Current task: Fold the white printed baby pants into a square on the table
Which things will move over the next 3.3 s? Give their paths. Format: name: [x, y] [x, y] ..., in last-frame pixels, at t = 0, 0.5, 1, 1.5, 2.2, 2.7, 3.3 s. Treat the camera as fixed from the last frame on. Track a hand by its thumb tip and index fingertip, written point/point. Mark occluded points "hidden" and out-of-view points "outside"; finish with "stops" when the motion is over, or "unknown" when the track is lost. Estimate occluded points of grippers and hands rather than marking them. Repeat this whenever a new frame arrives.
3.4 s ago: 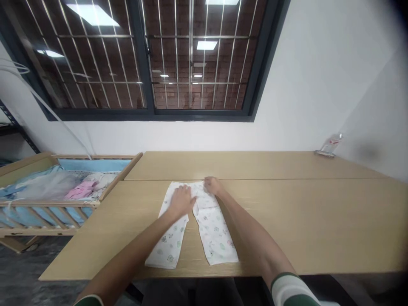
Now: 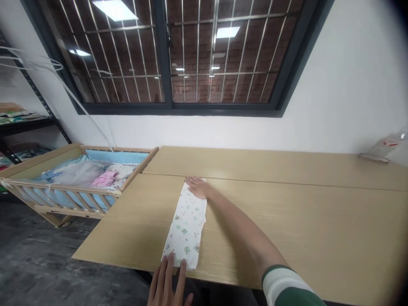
white printed baby pants: [188, 222] [189, 222] [190, 223] [197, 231] [196, 208] [195, 209] [195, 203]
left hand: [182, 282]/[184, 261] [175, 271]/[179, 259] [166, 274]/[184, 266] [168, 280]/[188, 274] [191, 185]/[193, 189] [201, 239]/[196, 221] [194, 239]/[193, 226]
right hand: [188, 187]/[184, 180] [198, 205]/[194, 207] [197, 284]/[188, 266] [217, 279]/[205, 275] [203, 188]/[201, 190] [194, 190]/[193, 180] [182, 222]/[174, 211]

